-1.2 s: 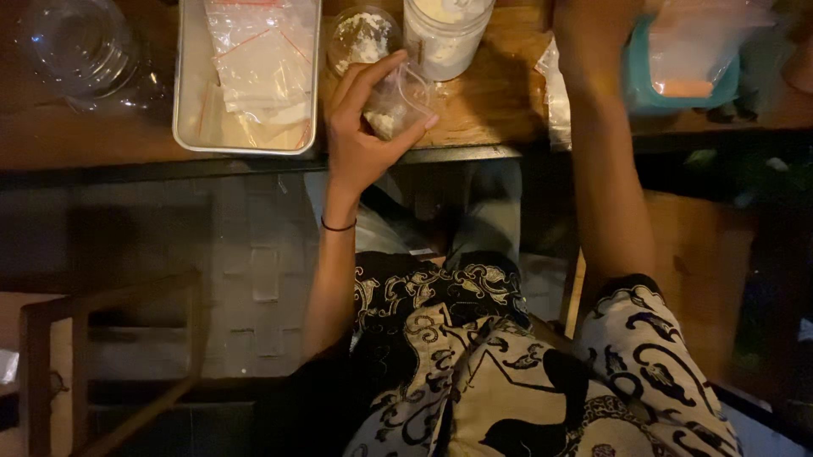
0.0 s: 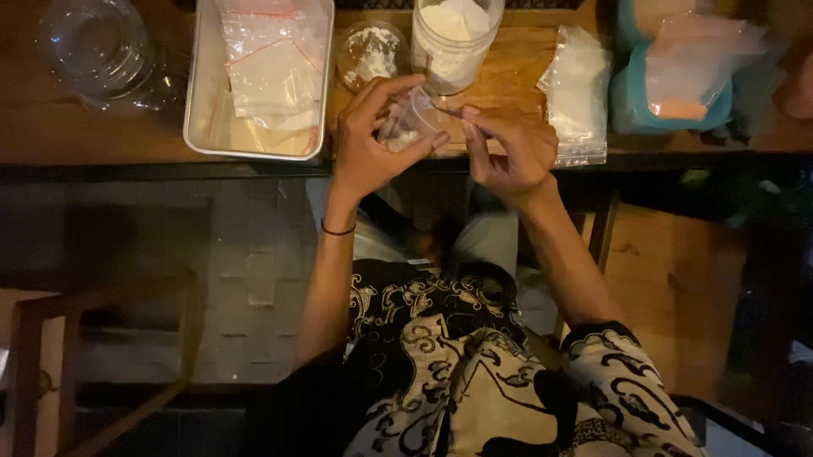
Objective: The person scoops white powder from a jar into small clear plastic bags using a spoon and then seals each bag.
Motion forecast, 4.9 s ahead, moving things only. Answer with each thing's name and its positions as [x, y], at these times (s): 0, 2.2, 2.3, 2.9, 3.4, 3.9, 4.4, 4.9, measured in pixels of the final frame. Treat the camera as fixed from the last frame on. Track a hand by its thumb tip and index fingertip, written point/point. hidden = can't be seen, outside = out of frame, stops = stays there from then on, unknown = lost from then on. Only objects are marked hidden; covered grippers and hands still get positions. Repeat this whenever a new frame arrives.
metal spoon: [455, 113] hidden hidden [476, 61] [442, 94] [435, 101] [428, 110] [424, 131]
left hand: [444, 132]/[424, 81] [440, 125]/[415, 72] [438, 122]/[411, 69] [440, 127]/[409, 68] [442, 128]/[413, 73] [443, 136]/[423, 85] [442, 134]/[428, 89] [440, 137]/[432, 93]

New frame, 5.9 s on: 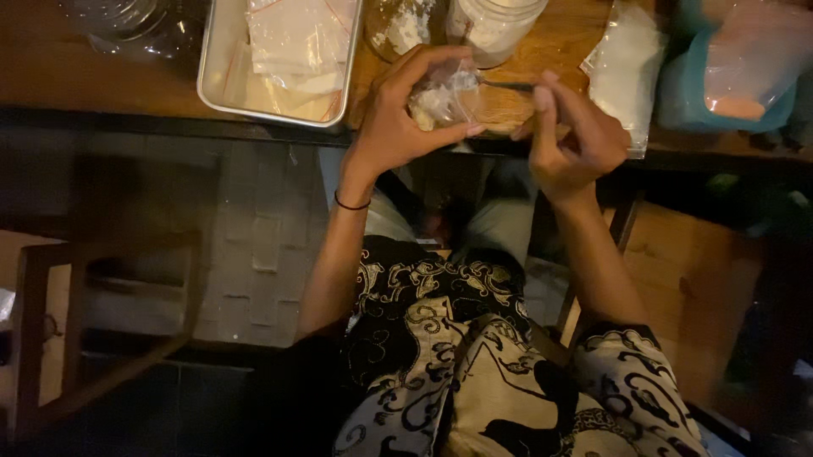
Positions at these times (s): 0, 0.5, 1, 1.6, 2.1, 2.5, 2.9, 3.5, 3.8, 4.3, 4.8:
small clear zip bag of white powder: [446, 96] [445, 91] [443, 86] [443, 84] [444, 88] [443, 83] [443, 85] [442, 86] [442, 87] [437, 86] [415, 73]
metal spoon: [502, 86] [572, 23] outside outside outside outside [522, 20] [489, 57] [475, 70] [466, 92] [501, 19]
left hand: [481, 125]/[470, 56] [479, 116]/[462, 44] [476, 106]/[457, 40] [477, 105]/[458, 39] [478, 111]/[460, 42] [477, 108]/[456, 39] [475, 108]/[451, 37] [476, 111]/[451, 42] [475, 111]/[452, 42] [469, 106]/[451, 39] [395, 83]/[406, 21]
right hand: [541, 92]/[544, 80] [652, 16]/[645, 11] outside/[578, 5] outside/[578, 3] outside outside/[632, 8] outside/[584, 9] [520, 43]/[515, 33] [499, 71]/[493, 66] [483, 102]/[470, 99] [546, 27]/[543, 7]

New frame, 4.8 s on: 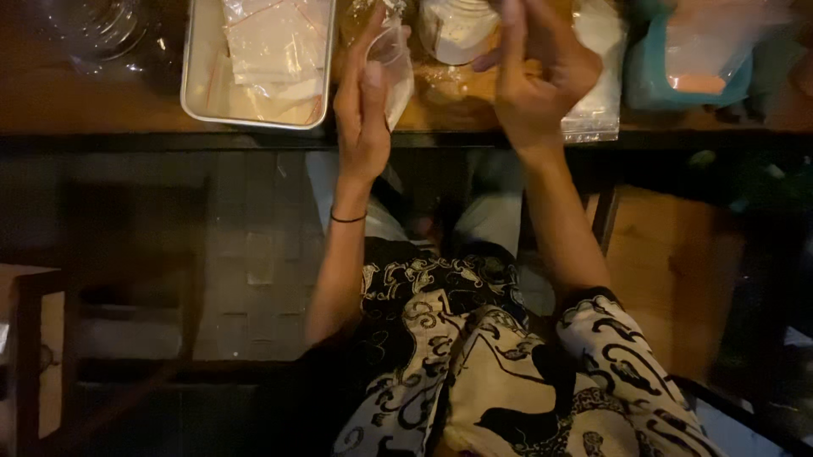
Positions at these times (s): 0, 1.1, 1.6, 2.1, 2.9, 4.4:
small clear zip bag of white powder: [391, 70] [471, 110] [504, 86] [469, 93] [462, 90] [460, 112]
metal spoon: [467, 13] [385, 42] stops
left hand: [374, 81]/[379, 22] [478, 98]/[511, 66] [481, 91]/[486, 84] [462, 100]/[464, 75] [453, 71]/[453, 52] [456, 88]/[459, 77]
right hand: [510, 18]/outside [459, 113]/[454, 104] [510, 96]/[511, 89] [487, 89]/[488, 79] [477, 78]/[476, 81] [464, 82]/[468, 77]

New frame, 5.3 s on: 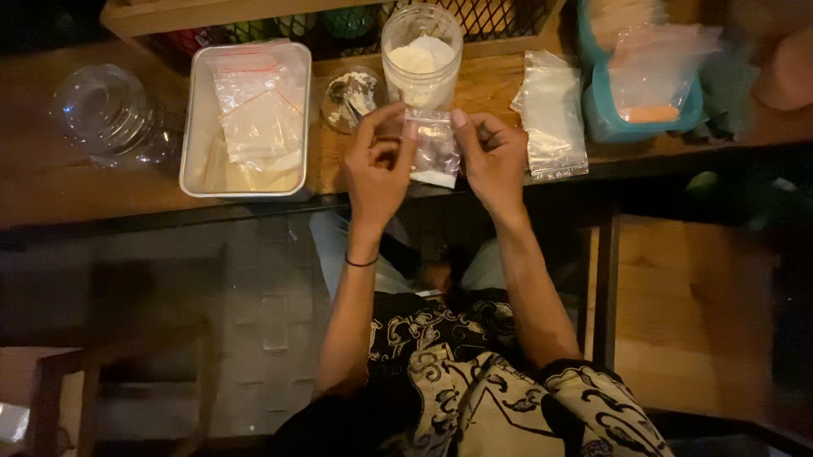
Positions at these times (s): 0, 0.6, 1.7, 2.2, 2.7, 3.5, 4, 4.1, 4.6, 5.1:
small clear zip bag of white powder: [432, 149] [428, 155] [445, 166] [436, 160] [440, 157] [432, 169] [441, 173] [446, 178] [442, 174] [432, 122]
left hand: [412, 128]/[401, 106] [444, 148]/[432, 119] [433, 146]/[432, 133] [416, 137]/[422, 132] [430, 146]/[433, 132] [438, 168]/[430, 151] [425, 157]/[429, 149] [425, 154]/[433, 152] [423, 148]/[431, 150] [373, 142]/[378, 109]
right hand: [455, 115]/[446, 132] [448, 130]/[439, 145] [447, 130]/[443, 133] [451, 118]/[444, 134] [460, 127]/[446, 152] [431, 150]/[439, 145] [437, 146]/[443, 144] [436, 147]/[442, 145] [439, 139]/[440, 155] [450, 128]/[451, 115]

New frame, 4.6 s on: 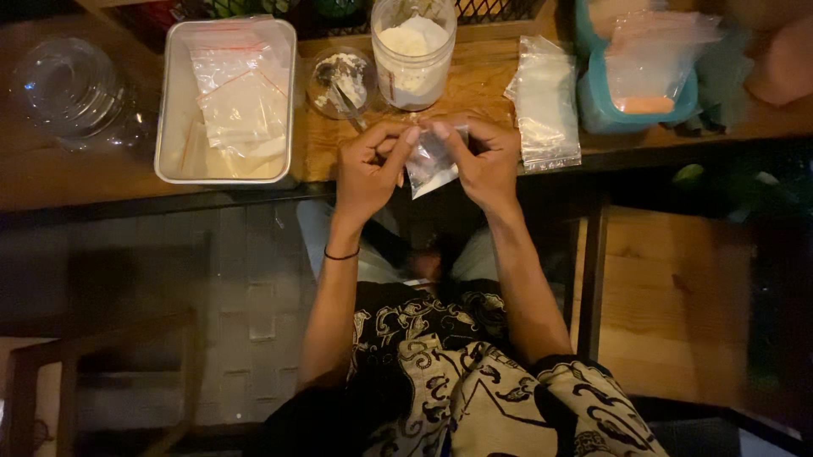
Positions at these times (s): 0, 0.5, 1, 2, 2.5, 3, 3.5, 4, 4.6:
small clear zip bag of white powder: [433, 160] [423, 105] [427, 172] hidden hidden hidden hidden hidden hidden
left hand: [413, 132]/[421, 135] [361, 125]/[366, 90] [361, 124]/[364, 90] [419, 131]/[416, 115] [377, 115]/[355, 100] [405, 214]/[401, 200] [408, 232]/[400, 217] [402, 249]/[393, 233] [389, 248]/[382, 232]
right hand: [430, 123]/[431, 140] [441, 111]/[443, 97] [426, 132]/[423, 122] [513, 178]/[496, 176] [595, 218]/[583, 215] [525, 185]/[514, 180] [467, 264]/[446, 263] [534, 302]/[509, 303] [525, 356]/[527, 362]

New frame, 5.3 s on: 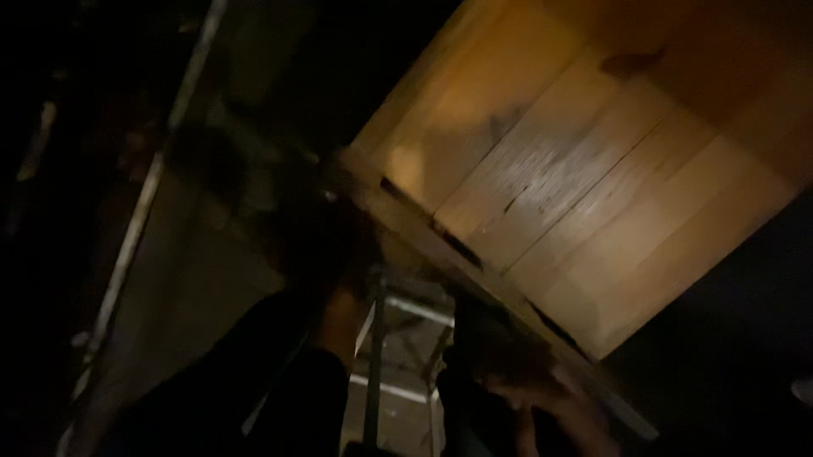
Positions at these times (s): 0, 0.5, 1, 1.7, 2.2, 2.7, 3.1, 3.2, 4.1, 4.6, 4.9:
small clear zip bag of white powder: hidden hidden [388, 252] [447, 305] [412, 221] hidden hidden hidden [315, 114] stops
clear jar of white powder: [535, 121] [535, 121] [535, 121] [535, 121] [535, 121] [535, 121] [535, 121] [535, 121] [535, 121] [520, 114] [527, 126]
dark green cloth: [203, 119] [203, 119] [203, 119] [203, 119] [203, 119] [203, 119] [203, 119] [203, 119] [777, 211] outside [675, 183]
left hand: [384, 273]/[379, 254] [385, 261]/[381, 242] [383, 248]/[370, 242] [445, 301]/[442, 302] [391, 251]/[387, 243] [295, 159]/[290, 136] [357, 150]/[352, 130] [363, 147]/[357, 128] [518, 174]/[482, 124] [541, 144]/[479, 76] [548, 148]/[481, 73]
right hand: [518, 389]/[497, 383] [515, 341]/[487, 342] [453, 263]/[434, 254] [457, 300]/[451, 297] [453, 219]/[447, 200] unknown

